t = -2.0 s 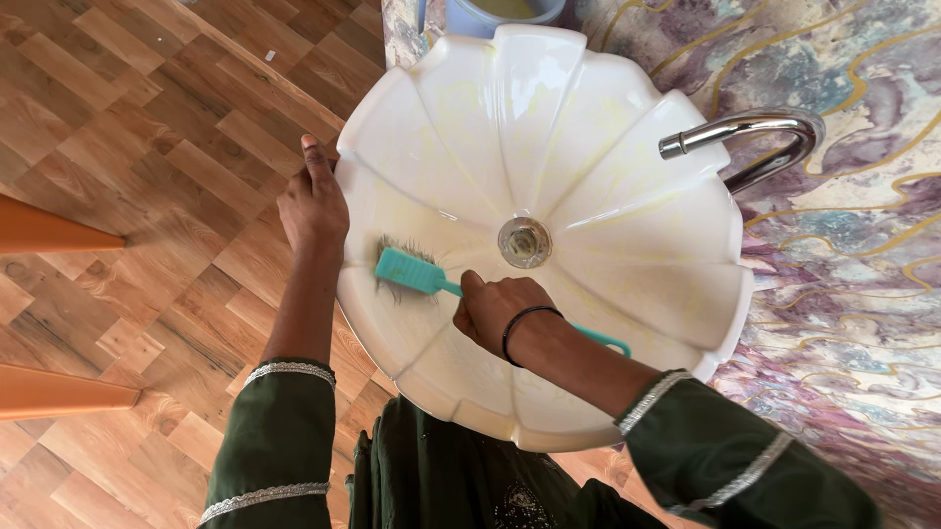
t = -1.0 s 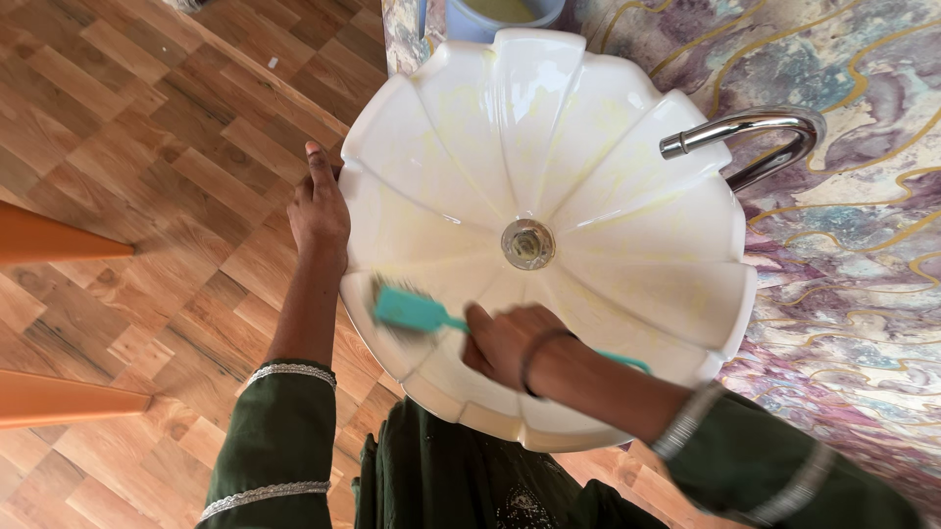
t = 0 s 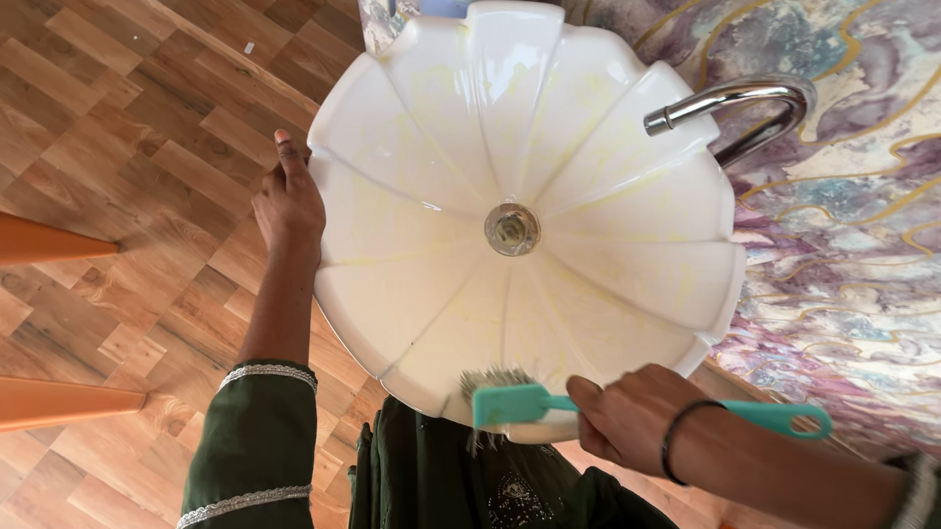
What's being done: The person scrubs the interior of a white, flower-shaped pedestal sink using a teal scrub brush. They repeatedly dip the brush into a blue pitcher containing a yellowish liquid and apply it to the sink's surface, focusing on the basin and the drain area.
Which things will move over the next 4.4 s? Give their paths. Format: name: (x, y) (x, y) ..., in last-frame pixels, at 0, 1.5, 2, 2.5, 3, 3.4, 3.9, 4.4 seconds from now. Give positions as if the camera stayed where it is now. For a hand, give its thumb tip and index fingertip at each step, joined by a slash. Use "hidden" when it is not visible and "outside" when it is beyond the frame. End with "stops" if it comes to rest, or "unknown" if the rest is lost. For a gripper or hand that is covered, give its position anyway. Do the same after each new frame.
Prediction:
teal scrub brush: (560, 403) (498, 254) (432, 234) (408, 216) (468, 168) (425, 205) (424, 190) (468, 152)
left hand: (282, 132)/(306, 155) (288, 143)/(313, 164) (266, 141)/(315, 169) (258, 146)/(325, 171) (269, 149)/(322, 175) (275, 151)/(326, 179) (280, 149)/(324, 176) (273, 151)/(315, 176)
right hand: (582, 422)/(592, 404) (507, 272)/(516, 268) (435, 258)/(455, 254) (416, 242)/(434, 234) (460, 191)/(478, 185) (434, 224)/(451, 211) (441, 198)/(453, 185) (460, 173)/(480, 167)

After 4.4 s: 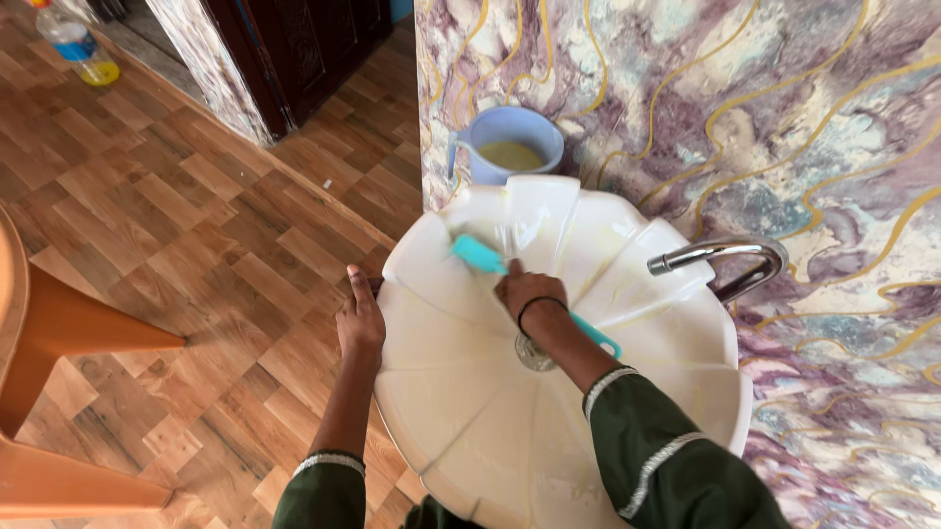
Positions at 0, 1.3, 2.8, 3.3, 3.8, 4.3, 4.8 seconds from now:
teal scrub brush: (504, 270) (515, 282) (518, 292) (544, 319) (560, 333) (555, 334) (546, 316)
left hand: (353, 270)/(379, 288) (368, 269)/(384, 287) stops
right hand: (498, 288)/(515, 283) (515, 297)/(529, 294) (525, 304)/(534, 296) (544, 329)/(559, 323) (562, 346)/(576, 339) (551, 350)/(571, 340) (542, 329)/(561, 324)

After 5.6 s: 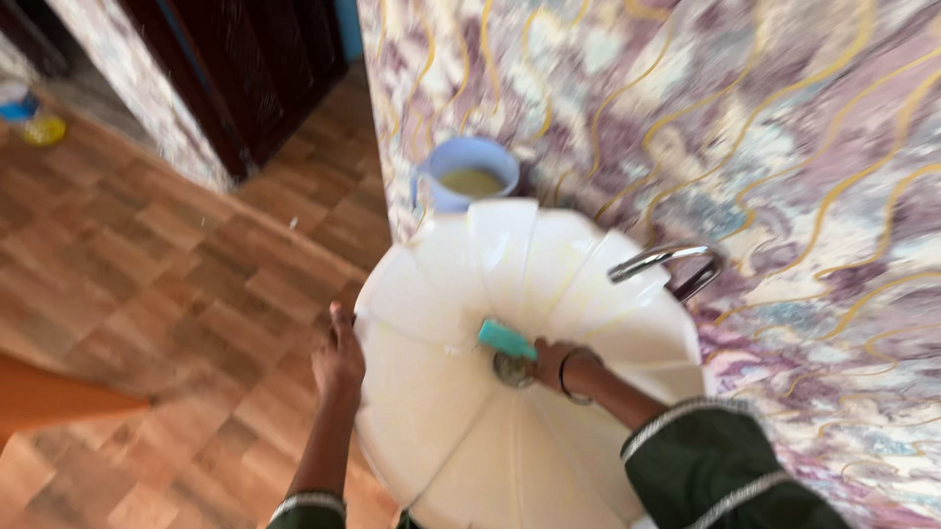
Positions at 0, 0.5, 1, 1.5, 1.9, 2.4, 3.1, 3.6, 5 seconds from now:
teal scrub brush: (531, 353) (502, 373) (448, 358) (516, 294) (532, 300) (542, 307) (536, 319) (548, 308) (517, 380)
left hand: (341, 309)/(354, 319) (503, 397)/(487, 367) (430, 392)/(428, 361) (490, 339)/(499, 298) (507, 347)/(517, 304) (518, 361)/(528, 313) (511, 359)/(523, 319) (519, 354)/(530, 309) (471, 412)/(500, 384)
right hand: (524, 369)/(543, 349) (511, 380)/(510, 367) (629, 405)/(651, 376) (638, 413)/(673, 379) (643, 413)/(679, 378) (639, 409)/(684, 376) (643, 409)/(700, 380) (647, 400)/(714, 382) (648, 404)/(720, 391)

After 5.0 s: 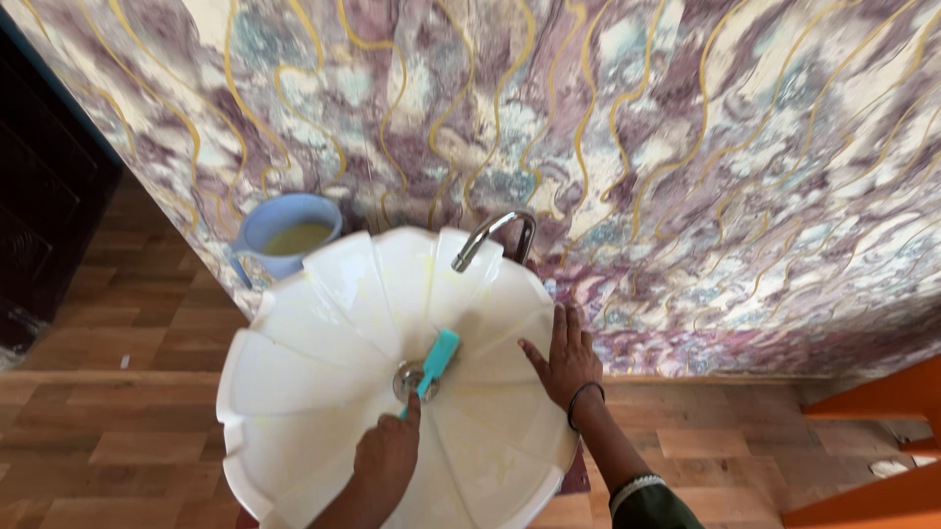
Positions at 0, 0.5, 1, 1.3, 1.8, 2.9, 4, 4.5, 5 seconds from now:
teal scrub brush: (422, 388) (443, 395) (450, 392) (466, 336) (470, 335) (468, 325) (419, 307) (423, 309) (436, 309)
left hand: (396, 438)/(409, 400) (422, 435)/(436, 392) (426, 438)/(439, 394) (448, 387)/(455, 341) (453, 387)/(459, 342) (450, 374)/(457, 328) (414, 362)/(409, 313) (415, 363)/(411, 313) (426, 365)/(424, 317)

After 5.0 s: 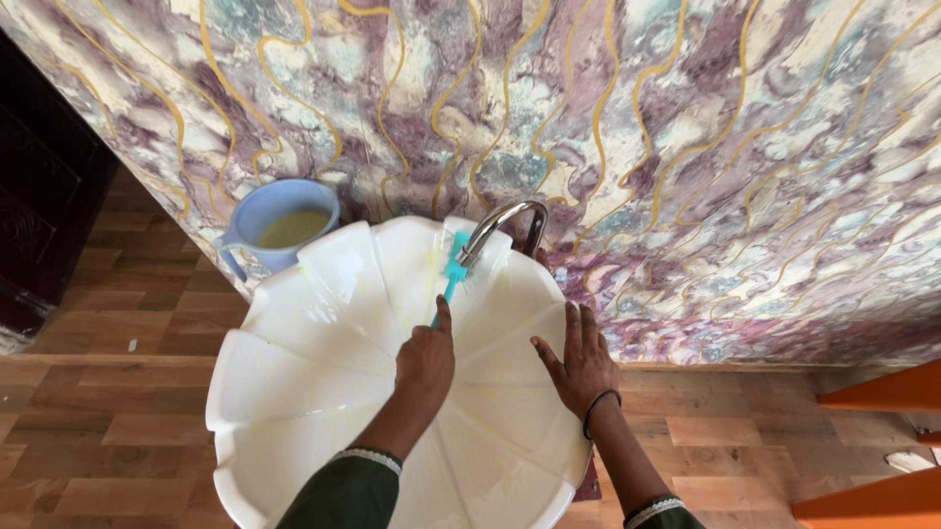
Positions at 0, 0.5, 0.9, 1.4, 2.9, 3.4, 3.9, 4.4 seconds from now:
teal scrub brush: (447, 294) (448, 296) (437, 360) (436, 369) (463, 339) (429, 301) (431, 303) (392, 313)
left hand: (436, 353)/(434, 302) (428, 359)/(431, 307) (412, 408)/(425, 364) (413, 415)/(424, 370) (439, 389)/(450, 341) (422, 359)/(415, 308) (417, 359)/(416, 308) (374, 368)/(378, 316)

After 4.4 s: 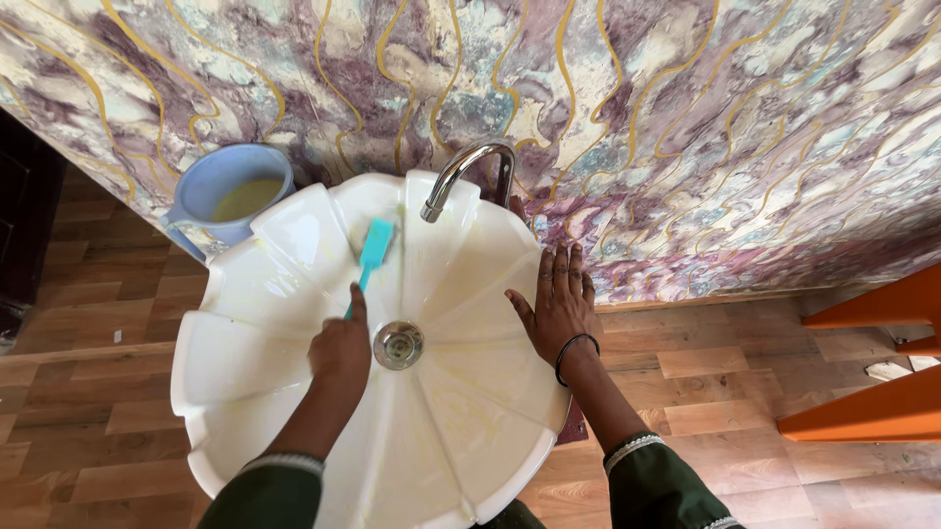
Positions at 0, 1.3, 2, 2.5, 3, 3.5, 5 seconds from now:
teal scrub brush: (363, 281) (377, 256) (389, 289) (392, 266) (386, 268) (375, 318) (459, 333)
left hand: (351, 338)/(349, 285) (377, 307)/(365, 259) (378, 335)/(374, 289) (381, 322)/(373, 272) (383, 328)/(374, 277) (356, 373)/(359, 319) (446, 382)/(442, 339)

